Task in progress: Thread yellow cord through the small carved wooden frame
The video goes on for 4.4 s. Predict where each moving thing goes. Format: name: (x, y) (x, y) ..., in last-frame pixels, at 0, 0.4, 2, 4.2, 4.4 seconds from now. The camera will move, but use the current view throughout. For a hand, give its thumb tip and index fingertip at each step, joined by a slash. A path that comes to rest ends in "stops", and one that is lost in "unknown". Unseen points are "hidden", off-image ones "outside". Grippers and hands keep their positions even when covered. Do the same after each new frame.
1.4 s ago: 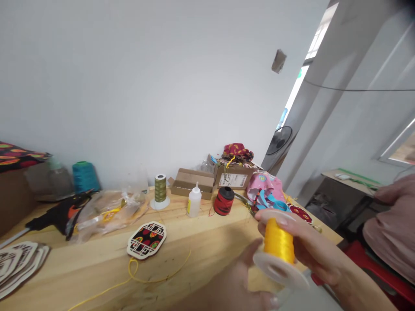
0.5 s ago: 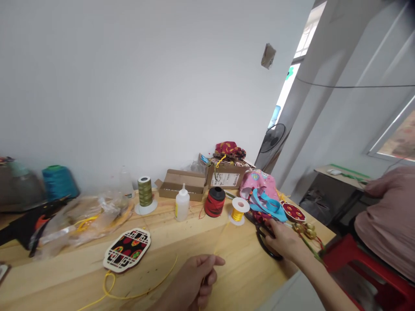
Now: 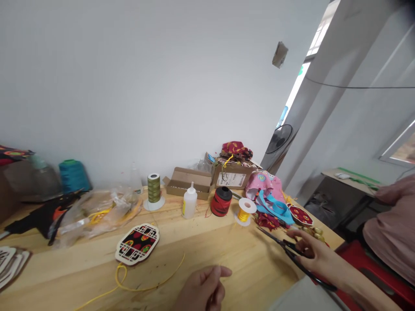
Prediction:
black scissors: (292, 250) (270, 250) (262, 236) stops
length of yellow cord: (122, 286) (122, 286) (113, 286) (161, 301) outside
right hand: (287, 252)/(281, 236) (259, 252)/(257, 254) (137, 294)/(133, 294) (294, 265)/(290, 266) (173, 266)/(171, 274)

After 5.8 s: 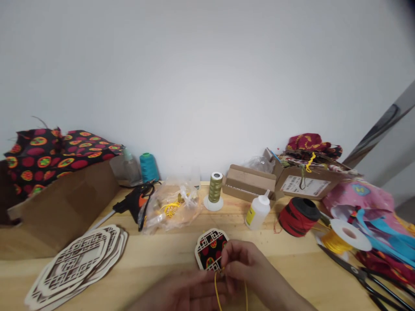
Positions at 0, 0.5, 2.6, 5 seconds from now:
small carved wooden frame with patterned fabric: (212, 251) (208, 231) (207, 233) (206, 237)
length of yellow cord: (217, 282) (214, 251) (206, 266) (202, 268)
left hand: (212, 268)/(226, 282) (209, 261)/(213, 252) (207, 278)/(207, 297) (200, 253)/(189, 272)
right hand: (223, 269)/(224, 265) (235, 252)/(229, 257) (220, 269)/(218, 268) unknown

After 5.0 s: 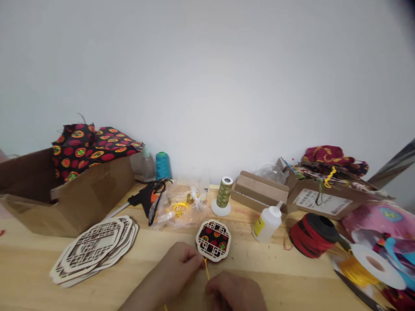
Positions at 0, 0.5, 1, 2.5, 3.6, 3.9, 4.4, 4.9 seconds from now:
small carved wooden frame with patterned fabric: (213, 240) (216, 244) (217, 245) (218, 245) (218, 246) stops
length of yellow cord: (207, 271) (206, 273) (202, 264) (207, 274) (215, 289) (218, 293) (211, 300) (209, 293)
left hand: (206, 255)/(194, 273) (203, 252)/(195, 272) (205, 276)/(199, 288) outside (218, 268)/(202, 302) (229, 269)/(231, 304) (216, 289)/(221, 297) unknown

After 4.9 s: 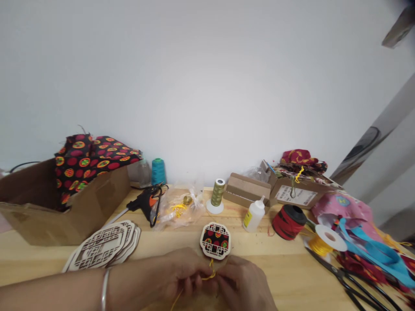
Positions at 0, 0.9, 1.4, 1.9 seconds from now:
small carved wooden frame with patterned fabric: (215, 240) (210, 239) (205, 240) (205, 243)
length of yellow cord: (210, 276) (206, 268) (202, 264) (204, 268)
right hand: (220, 276)/(211, 280) (211, 267)/(206, 272) (211, 265)/(203, 269) (214, 271)/(205, 274)

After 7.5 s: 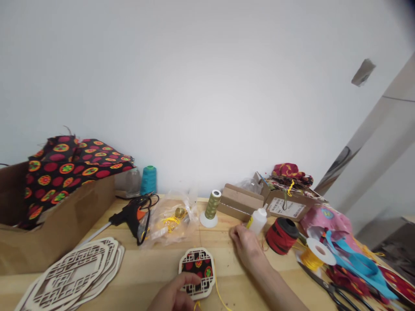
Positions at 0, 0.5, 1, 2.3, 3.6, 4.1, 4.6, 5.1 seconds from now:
small carved wooden frame with patterned fabric: hidden hidden (209, 261) (212, 259) (214, 260) (214, 260) (217, 259) (218, 259)
length of yellow cord: (220, 296) (223, 301) (227, 307) (213, 286) (218, 286) (229, 293) (230, 293) (228, 287)

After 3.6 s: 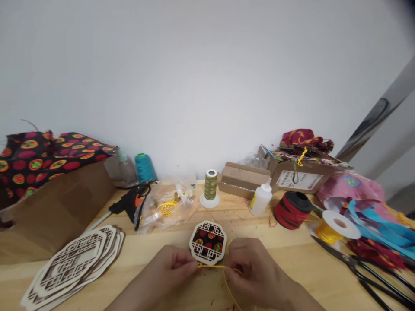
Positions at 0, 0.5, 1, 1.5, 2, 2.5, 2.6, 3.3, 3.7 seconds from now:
length of yellow cord: (213, 267) (224, 274) (224, 274) (223, 268) stops
left hand: (204, 264)/(203, 284) (205, 261)/(202, 276) (211, 264)/(211, 280) (212, 261)/(213, 277) (209, 260)/(205, 281) (208, 263)/(205, 282) (209, 264)/(207, 283) (212, 261)/(220, 264) (209, 256)/(217, 267)
right hand: (234, 271)/(243, 281) (232, 257)/(239, 272) (228, 241)/(227, 259) (224, 243)/(222, 259) (227, 233)/(224, 249) (223, 237)/(222, 254) (222, 239)/(221, 256) (223, 240)/(223, 261) (222, 241)/(221, 260)

